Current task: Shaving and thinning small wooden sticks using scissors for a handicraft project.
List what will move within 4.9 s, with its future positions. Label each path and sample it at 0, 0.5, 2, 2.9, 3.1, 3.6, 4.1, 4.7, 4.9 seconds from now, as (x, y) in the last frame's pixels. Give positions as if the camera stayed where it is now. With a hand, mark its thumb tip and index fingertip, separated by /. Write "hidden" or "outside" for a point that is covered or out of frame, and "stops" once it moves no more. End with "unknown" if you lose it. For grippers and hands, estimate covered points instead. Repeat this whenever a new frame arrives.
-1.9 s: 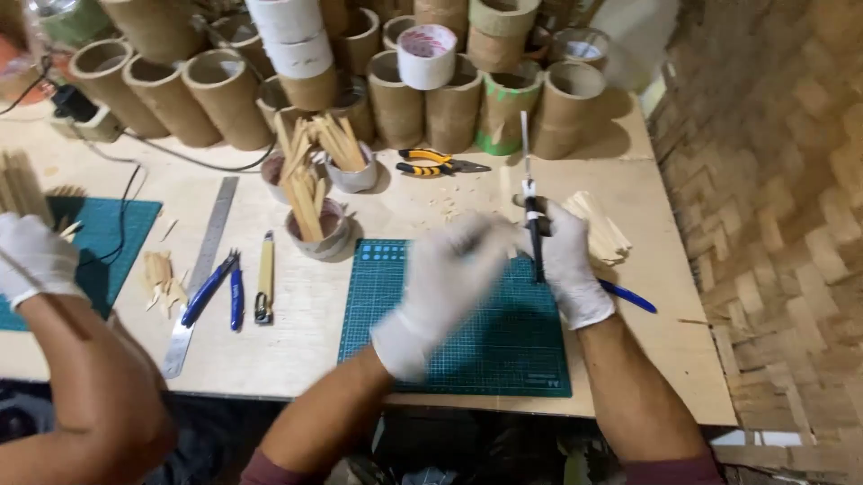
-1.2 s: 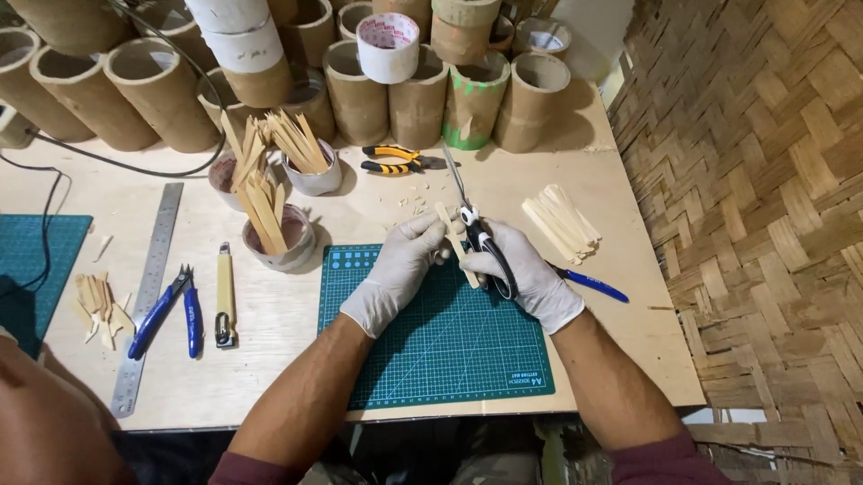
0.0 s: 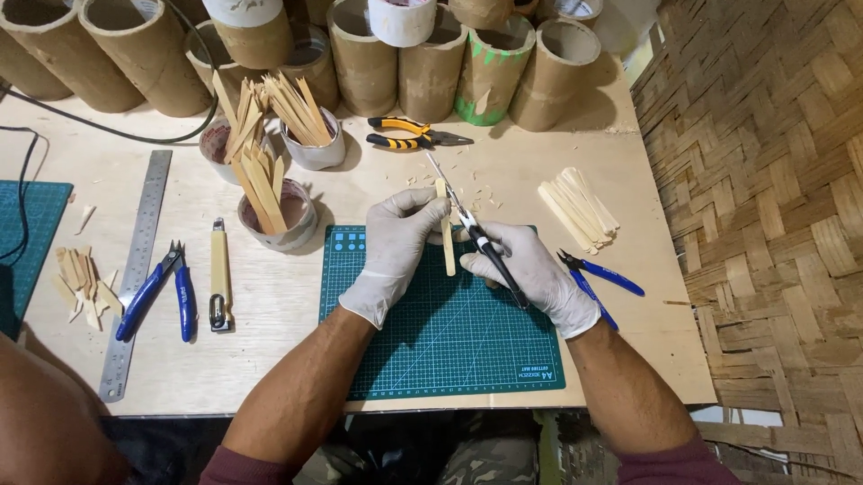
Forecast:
flat wooden stick: (446, 229) (446, 228) (448, 240) (450, 242) (455, 248) (455, 250) (455, 251) (437, 233) (442, 228)
left hand: (457, 200)/(447, 196) (454, 200)/(446, 199) (447, 199)/(444, 202) (448, 201)/(446, 205) (454, 210)/(453, 212) (452, 210)/(452, 213) (450, 215)/(450, 215) (436, 192)/(432, 196) (443, 196)/(439, 196)
right hand: (462, 263)/(460, 241) (457, 263)/(456, 241) (458, 268)/(456, 246) (461, 267)/(459, 248) (461, 264)/(457, 247) (459, 266)/(462, 260) (455, 262)/(464, 257) (466, 247)/(470, 240) (462, 251)/(467, 244)

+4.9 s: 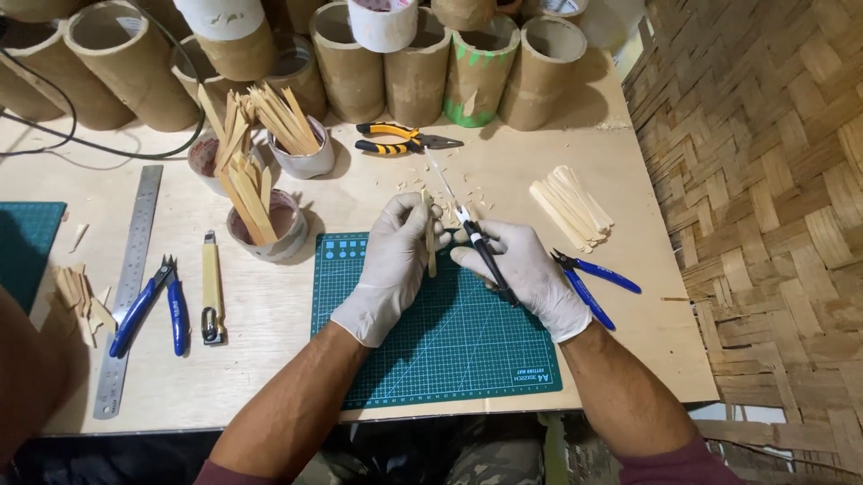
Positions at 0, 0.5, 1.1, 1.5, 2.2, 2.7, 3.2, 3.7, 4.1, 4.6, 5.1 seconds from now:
black and white scissors: (464, 217) (455, 226) (450, 227) (453, 230) (452, 230) (452, 231) (456, 230) (452, 231) (448, 232) (467, 211) (469, 210)
flat wooden stick: (430, 234) (431, 233) (433, 239) (434, 240) (434, 240) (436, 243) (441, 248) (440, 250) (439, 250) (421, 223) (234, 177)
left hand: (430, 202)/(427, 202) (436, 201)/(423, 197) (442, 207)/(430, 203) (445, 206)/(434, 208) (445, 206)/(435, 207) (441, 207)/(433, 208) (451, 212)/(442, 213) (449, 212)/(441, 215) (447, 214)/(439, 216) (427, 197)/(417, 190) (251, 138)/(241, 132)
right hand: (450, 257)/(456, 250) (446, 267)/(446, 250) (443, 271)/(444, 249) (444, 269)/(443, 250) (441, 272)/(442, 253) (442, 270)/(442, 252) (443, 269)/(446, 255) (443, 271)/(451, 262) (437, 271)/(447, 265) (448, 246)/(460, 235) (453, 250)/(468, 240)

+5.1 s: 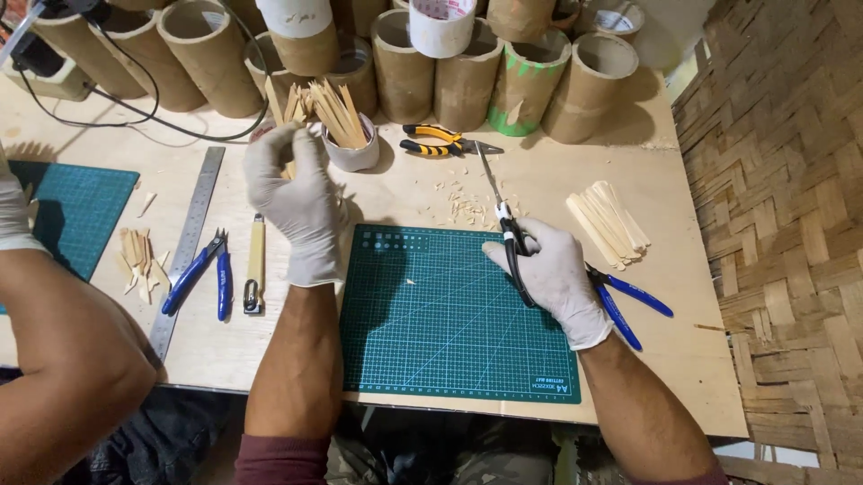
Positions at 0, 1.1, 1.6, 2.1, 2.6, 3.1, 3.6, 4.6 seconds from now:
black and white scissors: (503, 213) (630, 193) (632, 173) (526, 200) (504, 216) (492, 221) stops
flat wooden stick: hidden hidden (598, 185) (497, 231) (474, 224) (473, 225) (473, 227) (470, 238)
left hand: (309, 125)/(302, 119) (433, 186)/(443, 168) (474, 210)/(484, 190) (489, 215)/(498, 208) (476, 209)/(477, 199) (477, 206)/(478, 198) (477, 208)/(478, 205) (472, 206)/(474, 206)
right hand: (483, 249)/(498, 242) (627, 216)/(641, 206) (609, 210)/(621, 185) (491, 230)/(501, 226) (488, 249)/(495, 248) (480, 258)/(482, 239) (480, 259)/(482, 238) (477, 266)/(480, 245)

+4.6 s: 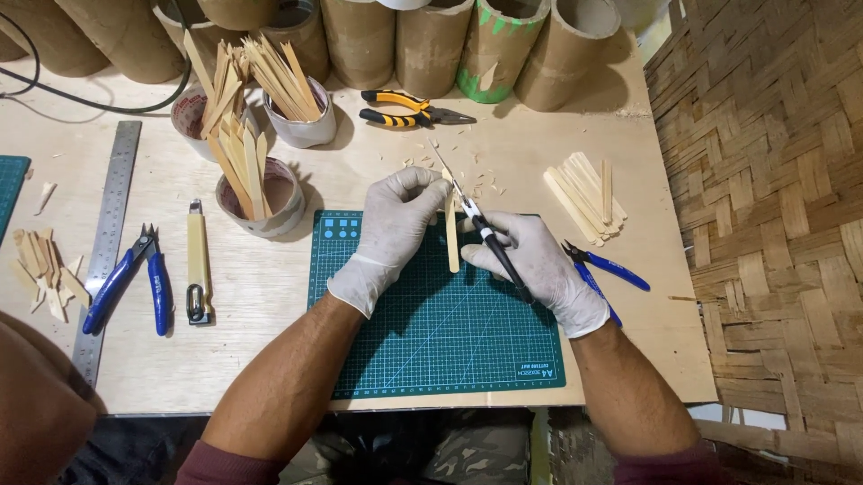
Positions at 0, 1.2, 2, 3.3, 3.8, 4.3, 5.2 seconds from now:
flat wooden stick: (450, 222) (461, 235) (461, 240) (436, 219) (435, 208) (444, 207) (452, 220)
left hand: (451, 187)/(453, 187) (459, 199)/(460, 202) (454, 201)/(458, 203) (434, 170)/(437, 173) (445, 181)/(438, 178) (451, 181)/(442, 173) (460, 190)/(451, 186)

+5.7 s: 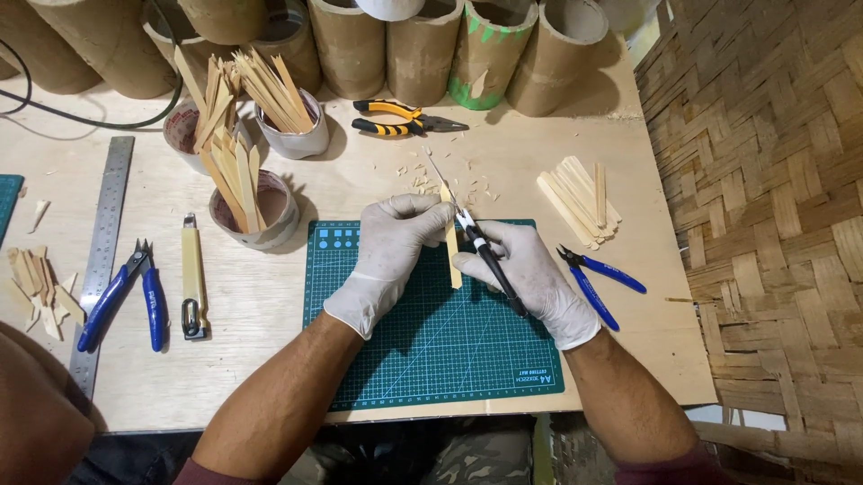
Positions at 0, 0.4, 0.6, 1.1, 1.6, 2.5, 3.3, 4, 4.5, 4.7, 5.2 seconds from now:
black and white scissors: (464, 220) (464, 221) (463, 221) (470, 210) (471, 215) (471, 221) (467, 228) (477, 215) (620, 163) (606, 167) (591, 148)
flat wooden stick: (452, 237) (450, 240) (450, 240) (443, 230) (344, 171) hidden hidden hidden hidden hidden hidden
flat wooden stick: (600, 194) (600, 194) (600, 194) (600, 194) (600, 194) (600, 194) (600, 194) (600, 194) (587, 185) (581, 181) (563, 169)
bunch of pointed wooden sticks: (239, 186) (239, 186) (239, 186) (239, 186) (239, 186) (245, 158) hidden hidden hidden hidden hidden
left hand: (457, 208)/(449, 206) (457, 208)/(450, 209) (458, 207)/(450, 208) (449, 201)/(442, 197) (341, 133)/(342, 127) (287, 165)/(218, 156) (280, 156)/(250, 145) (411, 190)/(409, 165) (468, 223)/(467, 225) (515, 259)/(511, 249) (488, 227)/(493, 206)
right hand: (452, 259)/(458, 245) (450, 260)/(457, 255) (447, 262)/(456, 254) (450, 248)/(461, 237) (467, 247)/(481, 223) (471, 251)/(482, 223) (467, 260)/(476, 229) (480, 241)/(484, 220) (614, 187)/(625, 186) (603, 196)/(614, 189) (563, 196)/(573, 166)

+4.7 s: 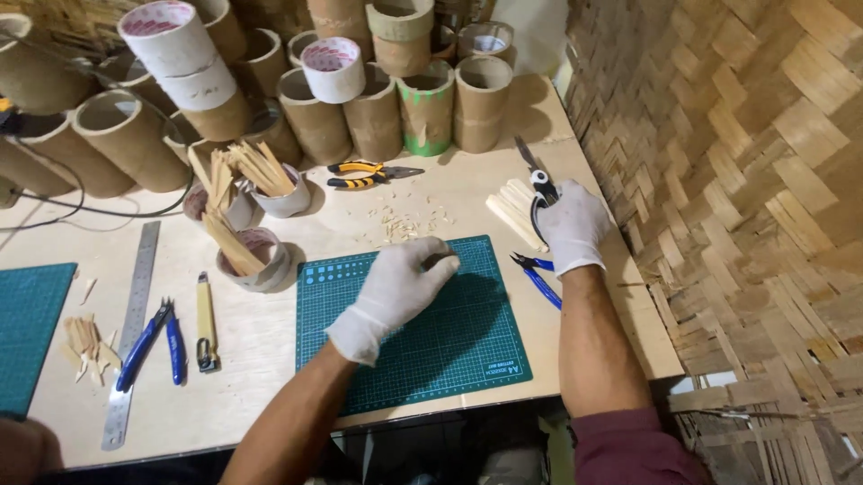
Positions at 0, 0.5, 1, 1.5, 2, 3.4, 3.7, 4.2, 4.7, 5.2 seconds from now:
black and white scissors: (539, 181) (503, 164) (428, 219) (418, 233) (419, 236) (419, 238) (417, 239) (415, 241) (421, 226) (417, 232)
flat wooden stick: (513, 194) (488, 185) (426, 249) (400, 243) (402, 247) (414, 260) (415, 260) (414, 260) (395, 254) (393, 245)
left hand: (457, 261)/(455, 254) (435, 241)/(437, 223) (414, 226)/(421, 216) (401, 215)/(392, 207) (403, 218)/(393, 210) (416, 231)/(407, 224) (415, 230)/(409, 225) (412, 232)/(408, 231) (399, 229)/(398, 221) (392, 220)/(387, 215)
right hand: (542, 204)/(552, 197) (489, 205)/(497, 181) (420, 265)/(421, 237) (416, 270)/(419, 252) (416, 271)/(417, 253) (413, 272)/(413, 260) (412, 272)/(415, 263) (407, 273)/(419, 269) (409, 259)/(422, 248) (412, 265)/(413, 249)

